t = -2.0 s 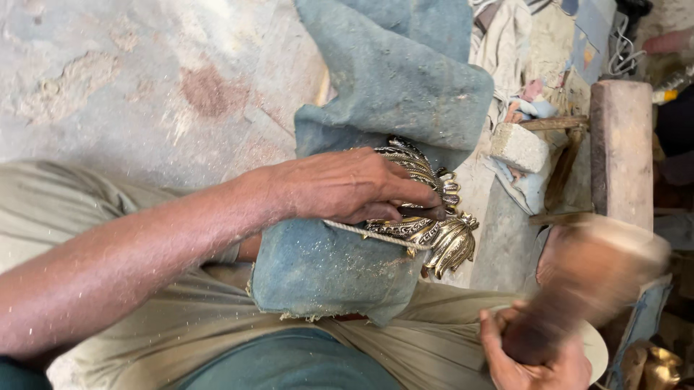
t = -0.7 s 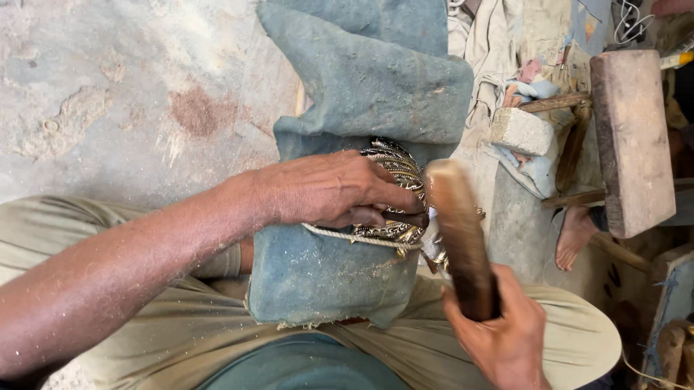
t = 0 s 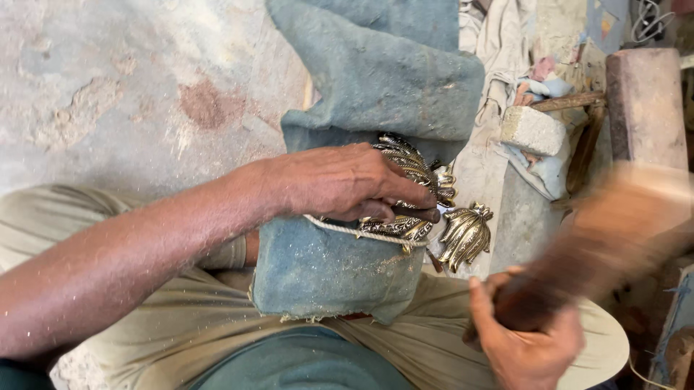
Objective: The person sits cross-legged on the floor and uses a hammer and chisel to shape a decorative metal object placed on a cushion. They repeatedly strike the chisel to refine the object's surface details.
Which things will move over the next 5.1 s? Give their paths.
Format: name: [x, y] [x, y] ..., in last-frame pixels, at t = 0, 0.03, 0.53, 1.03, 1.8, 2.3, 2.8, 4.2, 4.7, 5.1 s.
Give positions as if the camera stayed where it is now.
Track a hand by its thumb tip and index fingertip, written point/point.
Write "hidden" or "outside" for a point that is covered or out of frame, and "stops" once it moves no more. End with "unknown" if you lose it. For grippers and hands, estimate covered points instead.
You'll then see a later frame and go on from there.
wooden mallet stick: [586, 258] [594, 278] [474, 223] [587, 299] [555, 71] [463, 2] outside [395, 37] [394, 47] [412, 95]
small metal chisel: [418, 213] [418, 214] [416, 211] [422, 217] [384, 198] hidden hidden [315, 155] [320, 157] [321, 152]
left hand: [394, 227]/[435, 202] [394, 227]/[435, 203] [393, 226]/[435, 205] [398, 229]/[442, 209] [389, 229]/[397, 185] unknown
right hand: [483, 279]/[520, 264] [477, 281]/[512, 267] [454, 287]/[483, 265] [490, 288]/[535, 278] [519, 146]/[543, 127] [449, 75]/[469, 36] [415, 56]/[442, 21] [485, 77]/[488, 47] [505, 99]/[503, 75] [523, 131]/[501, 107]

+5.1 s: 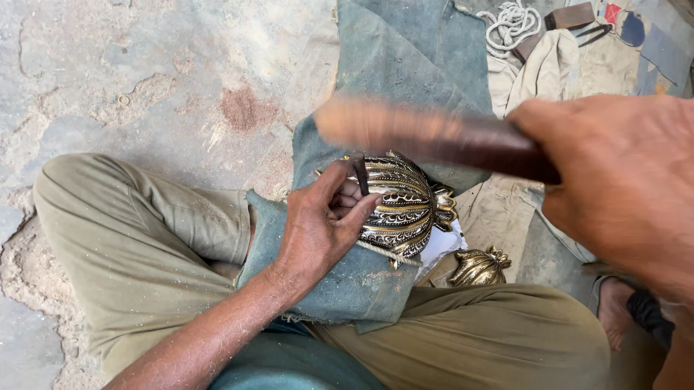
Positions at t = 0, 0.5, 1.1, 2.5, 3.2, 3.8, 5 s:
wooden mallet stick: [455, 139] [546, 67] [424, 135] [513, 80] [550, 95] [425, 161] [594, 251]
small metal chisel: [361, 177] [359, 177] [359, 176] [366, 183] [366, 185] [364, 196] [455, 190]
left hand: [375, 200]/[360, 182] [374, 202]/[360, 180] [376, 198]/[359, 183] [379, 205]/[366, 181] [380, 204]/[365, 183] [381, 203]/[365, 189] [435, 213]/[460, 181]
right hand: [559, 188]/[539, 163] [508, 102]/[512, 94] [532, 164]/[513, 132] [487, 123]/[508, 101] [492, 146]/[512, 117] [512, 214]/[509, 171] [540, 258]/[564, 239]

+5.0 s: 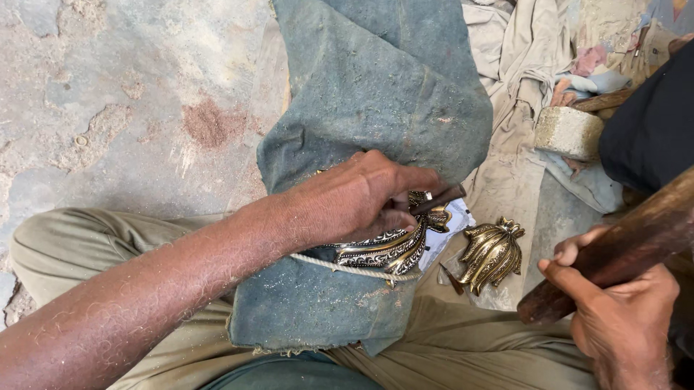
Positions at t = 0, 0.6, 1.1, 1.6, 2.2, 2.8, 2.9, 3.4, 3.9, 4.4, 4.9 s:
wooden mallet stick: [620, 249] [558, 216] [628, 252] [614, 217] [627, 281] [511, 227] [618, 216] [610, 262] [602, 271] [572, 255] [635, 301]
small metal chisel: [438, 200] [437, 198] [432, 198] [434, 210] [435, 206] [433, 215] [434, 217] [423, 210] [428, 236] [432, 244] [359, 174]
left hand: [417, 230]/[444, 189] [411, 227]/[435, 184] [415, 229]/[433, 189] [416, 237]/[452, 199] [410, 233]/[438, 198] [408, 237]/[443, 202] [412, 236]/[444, 198] [398, 238]/[438, 200] [398, 252]/[448, 227] [396, 253]/[444, 233] [369, 204]/[347, 185]
right hand: [554, 259]/[581, 236] [549, 275]/[550, 238] [563, 264]/[592, 239] [561, 273]/[578, 252] [562, 279]/[589, 275] [527, 289]/[537, 257] [533, 268]/[563, 259] [526, 299]/[567, 268] [489, 316]/[525, 296] [478, 307]/[499, 301] [547, 289]/[590, 225]

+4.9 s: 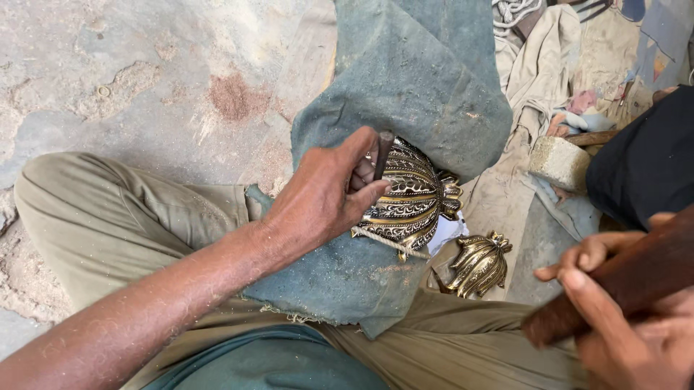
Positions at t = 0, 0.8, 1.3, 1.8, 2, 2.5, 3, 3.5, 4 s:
wooden mallet stick: [623, 284] [521, 86] [475, 130] [481, 90] [486, 115] [633, 157] [517, 248] [588, 265] [509, 286]
small metal chisel: [382, 157] [364, 157] [370, 162] [369, 163] [365, 170] [360, 122] [432, 190] [427, 205] [426, 202]
left hand: [388, 187]/[369, 166] [375, 190]/[365, 148] [382, 188]/[363, 168] [382, 190]/[363, 171] [380, 188]/[360, 175] [374, 160]/[364, 145] [403, 208]/[451, 180] [408, 218]/[449, 196] [400, 216]/[440, 190]
right hand: [546, 274]/[587, 218] [556, 165]/[549, 144] [536, 161]/[513, 118] [533, 151]/[518, 108] [554, 171]/[538, 117] [560, 240]/[578, 208] [473, 304]/[480, 269] [494, 329]/[535, 292] [484, 347]/[519, 305]

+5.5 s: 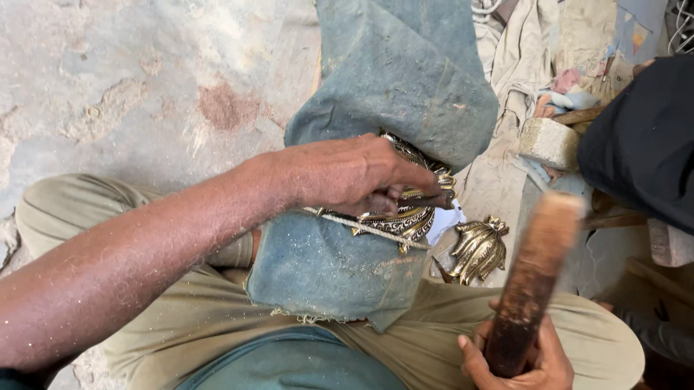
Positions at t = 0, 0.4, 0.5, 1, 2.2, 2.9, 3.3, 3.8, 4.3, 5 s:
wooden mallet stick: [531, 284] [552, 264] [491, 271] [590, 276] [467, 236] [563, 236] [539, 238] [576, 201] [485, 28] [461, 20]
small metal chisel: [426, 202] [423, 207] [423, 201] [417, 191] [397, 186] [394, 184] [396, 181] [341, 142] hidden hidden
left hand: [388, 212]/[440, 194] [394, 218]/[442, 195] [393, 216]/[436, 190] [387, 208]/[428, 183] [379, 203]/[421, 175] [368, 200]/[412, 170] [366, 196]/[411, 169] [334, 177]/[351, 128] [368, 195]/[352, 173] [408, 187]/[382, 167]
right hand: [468, 340]/[503, 308] [469, 315]/[505, 286] [468, 316]/[493, 295] [492, 308]/[526, 284] [465, 306]/[483, 271] [488, 286]/[513, 259] [476, 288]/[504, 261] [519, 249]/[534, 226] [480, 119]/[513, 79] [446, 93]/[480, 57]

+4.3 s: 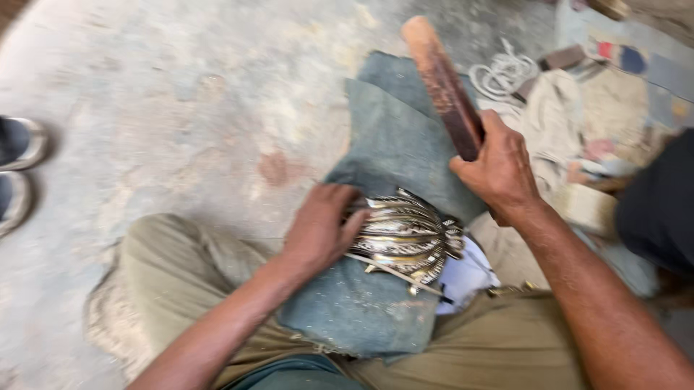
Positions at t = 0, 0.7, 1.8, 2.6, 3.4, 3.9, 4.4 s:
wooden mallet stick: [447, 95] [435, 93] [513, 121] [492, 139] [553, 143] [534, 182] [551, 157]
small metal chisel: hidden hidden hidden [385, 169] [396, 176] [403, 179] [408, 182]
left hand: [368, 212]/[357, 197] [400, 206]/[381, 194] [258, 237]/[255, 229] [389, 195]/[394, 177] [395, 198]/[398, 172] [400, 198]/[410, 166] [398, 204]/[408, 170]
right hand: [456, 156]/[476, 127] [431, 141]/[458, 115] [487, 137]/[492, 145] [474, 153]/[477, 143] [513, 212]/[520, 187] [533, 232]/[536, 206] [522, 217]/[523, 190]

